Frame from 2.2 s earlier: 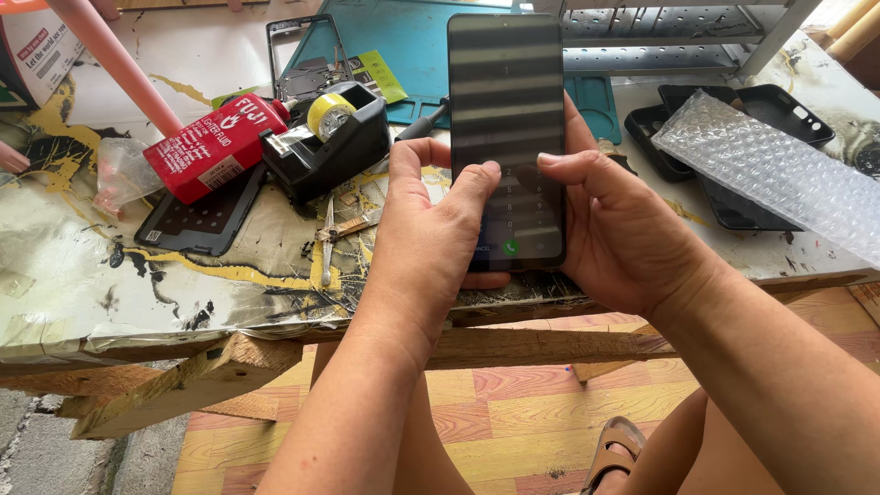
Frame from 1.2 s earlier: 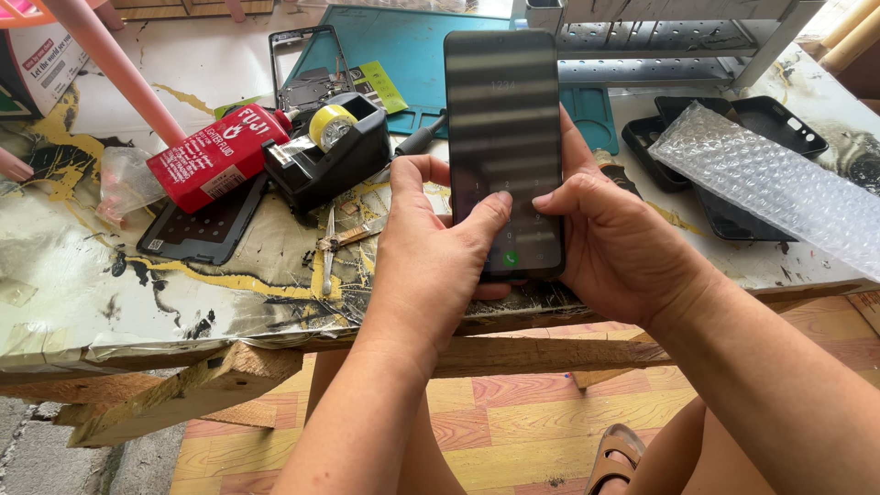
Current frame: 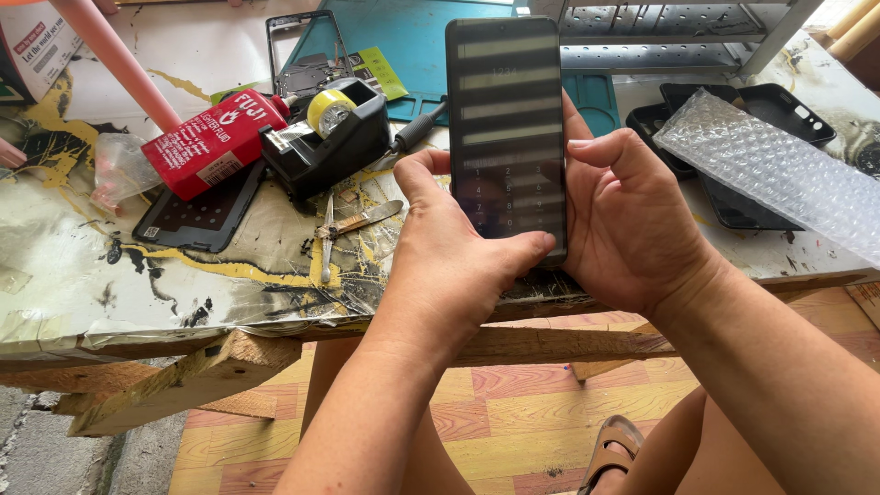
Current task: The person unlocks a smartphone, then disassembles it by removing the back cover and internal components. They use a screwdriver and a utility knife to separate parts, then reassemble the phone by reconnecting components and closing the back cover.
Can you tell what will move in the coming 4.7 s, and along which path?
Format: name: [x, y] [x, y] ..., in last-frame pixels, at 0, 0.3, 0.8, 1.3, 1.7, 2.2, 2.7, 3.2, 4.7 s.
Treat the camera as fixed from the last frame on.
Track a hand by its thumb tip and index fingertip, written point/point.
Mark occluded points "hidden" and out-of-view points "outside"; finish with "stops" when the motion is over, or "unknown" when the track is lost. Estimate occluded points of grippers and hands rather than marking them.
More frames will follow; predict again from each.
left hand: [549, 237]/[449, 160] [549, 238]/[449, 160] [550, 238]/[447, 163] [499, 217]/[467, 163] [494, 225]/[469, 163] [479, 202]/[470, 164] [520, 273]/[512, 244] [499, 202]/[464, 124] [575, 267]/[535, 258]
right hand: [567, 146]/[510, 80] [560, 144]/[503, 77] [565, 147]/[507, 74] [590, 128]/[525, 82] [587, 128]/[523, 80] [586, 130]/[522, 86] [585, 124]/[512, 80] stops

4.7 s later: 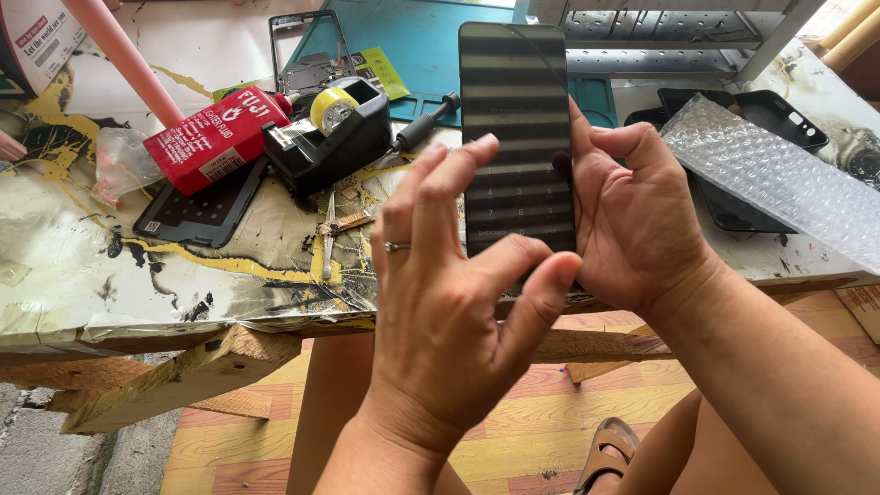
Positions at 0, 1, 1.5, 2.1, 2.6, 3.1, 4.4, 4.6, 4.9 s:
left hand: [579, 266]/[539, 257] [507, 255]/[494, 243] [494, 255]/[489, 241] [503, 213]/[487, 176] [576, 215]/[554, 162] [544, 291]/[532, 274] [492, 257]/[486, 210] [445, 172]/[438, 159] [478, 188]/[497, 168]
right hand: [595, 125]/[510, 80] [599, 127]/[519, 84] [598, 129]/[519, 88] [599, 124]/[519, 83] [601, 130]/[522, 86] [604, 124]/[524, 84] [600, 126]/[515, 91] [607, 122]/[525, 85] [623, 98]/[512, 91]

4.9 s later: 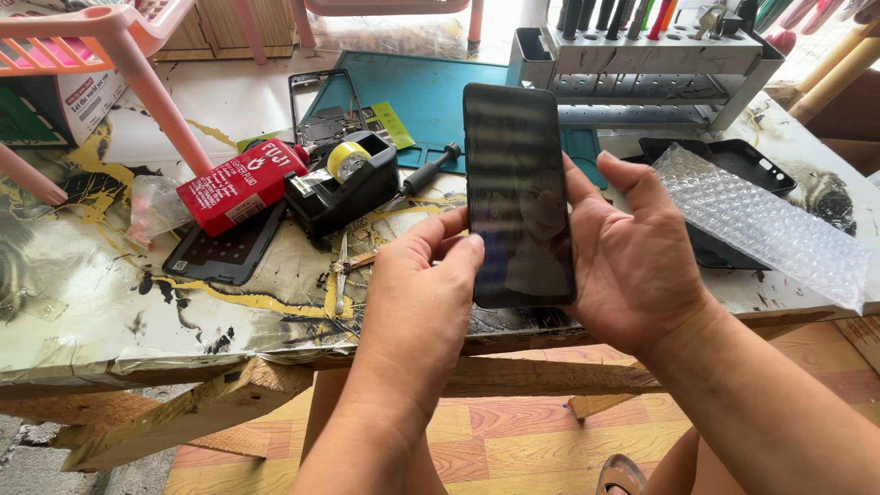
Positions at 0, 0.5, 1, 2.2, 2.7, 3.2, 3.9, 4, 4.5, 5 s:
black smartphone: [518, 195] [510, 211] [477, 191] [511, 202] [491, 237] [497, 246] [487, 251] [484, 249] [488, 266] [496, 260]
bubble wrap sleeve: [762, 220] [762, 220] [683, 142] [517, 263] [504, 281] [511, 295] stops
left hand: [479, 227]/[495, 209] [465, 244]/[488, 224] [437, 222]/[458, 197] [435, 254]/[469, 207] [459, 276]/[483, 234] [504, 308]/[423, 165] [497, 307]/[453, 171] [496, 304]/[455, 176] [445, 233]/[429, 199] [460, 234]/[435, 189]
right hand: [601, 152]/[508, 144] [639, 185]/[669, 120] [630, 213]/[705, 93] [594, 147]/[562, 177] [577, 190]/[556, 194] [574, 209]/[559, 205] [548, 217]/[538, 180] [530, 203]/[521, 172] [389, 123]/[385, 115] [341, 141]/[391, 105]

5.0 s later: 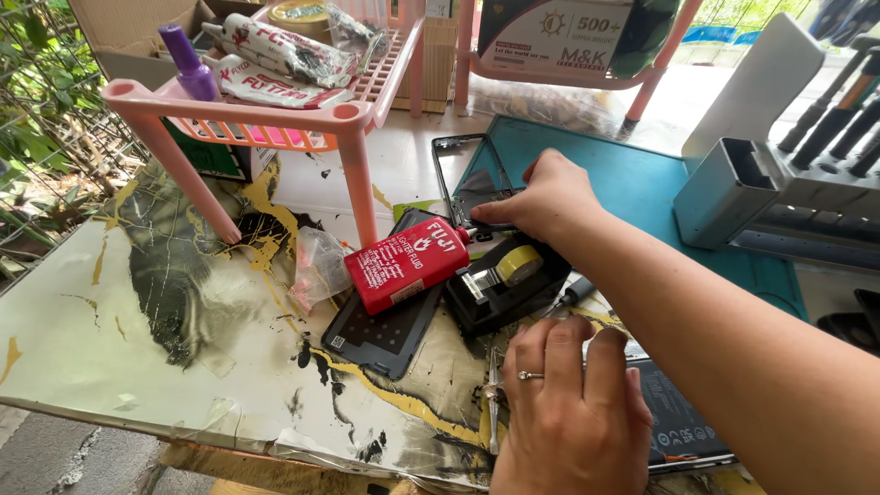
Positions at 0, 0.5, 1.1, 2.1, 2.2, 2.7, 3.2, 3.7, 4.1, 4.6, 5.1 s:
phone midframe with light blue rim: [474, 186] [473, 184] [519, 177] hidden hidden [603, 233] [811, 306] [835, 375] [781, 330] [699, 317] [687, 319]
left hand: [629, 379]/[613, 326] [674, 406]/[588, 303] [703, 417]/[620, 301] [678, 385]/[619, 289] [675, 384]/[618, 293] [665, 387]/[634, 297] [658, 362]/[658, 249] [714, 425]/[668, 226] [623, 298]/[606, 258] [590, 323]/[590, 309] [739, 363]/[736, 355]
right hand: [480, 216]/[533, 183] [459, 217]/[537, 180] [538, 182]/[539, 183] unknown

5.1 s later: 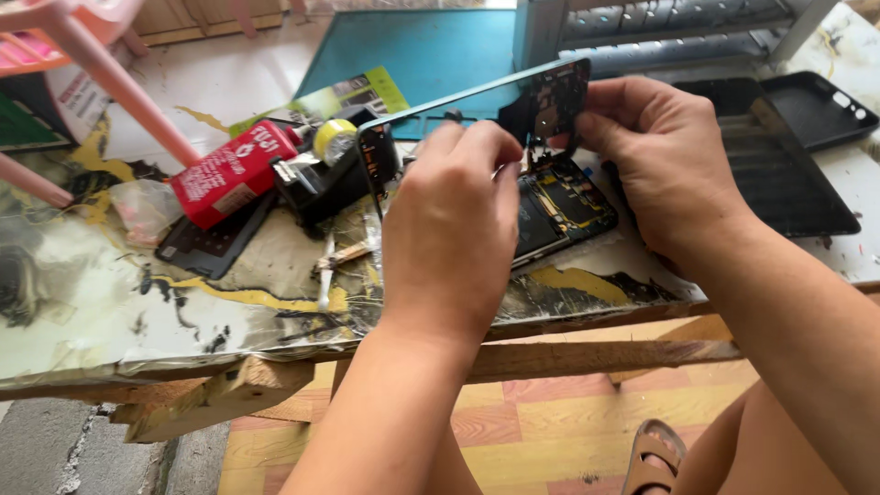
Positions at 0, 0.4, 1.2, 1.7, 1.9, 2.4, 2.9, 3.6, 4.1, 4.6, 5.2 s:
left hand: [511, 158]/[507, 152] [529, 165]/[512, 163] [517, 160]/[506, 158] [524, 164]/[505, 159] [515, 161]/[507, 161] [528, 171]/[512, 168] [521, 186]/[517, 180] [521, 214]/[514, 227] [513, 238]/[526, 214] [511, 210]/[529, 200] [508, 197]/[530, 193]

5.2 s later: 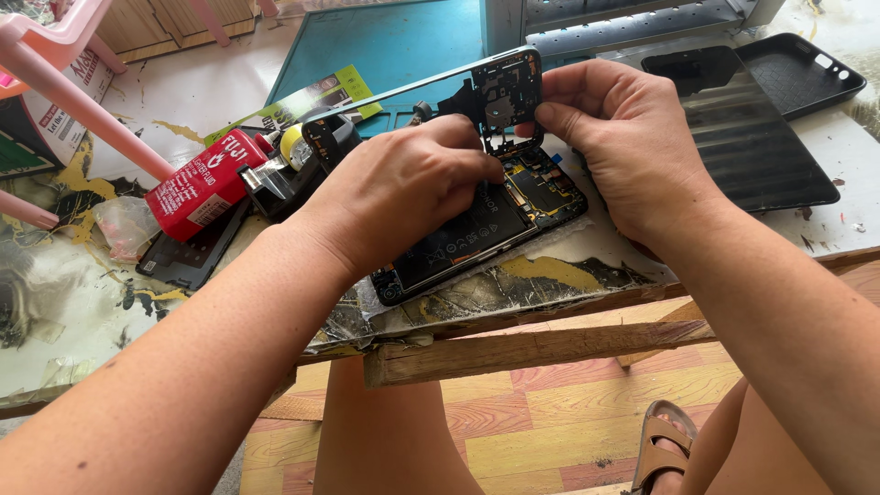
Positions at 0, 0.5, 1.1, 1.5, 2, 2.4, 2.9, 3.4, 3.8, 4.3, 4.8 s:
phone midframe with light blue rim: [425, 121] [425, 122] [430, 122] [428, 122] [424, 125] [422, 151] [462, 210] [453, 233] [450, 234] [449, 234] [469, 227]
left hand: [473, 184]/[495, 179] [472, 189]/[499, 179] [476, 180]/[489, 183] [481, 188]/[494, 188] [484, 186]/[490, 190] [317, 185]/[281, 126] [349, 293]/[348, 243] [374, 331]/[367, 287] [376, 322]/[362, 294] [378, 327]/[363, 303] [356, 251]/[339, 237]
right hand: [536, 109]/[527, 93] [533, 111]/[526, 97] [538, 112]/[528, 96] [538, 111]/[529, 98] [535, 114]/[525, 99] [529, 119]/[519, 104] [561, 155]/[535, 145] [486, 238]/[454, 179] [470, 287]/[427, 230] [473, 286]/[455, 249] [524, 182]/[543, 143]

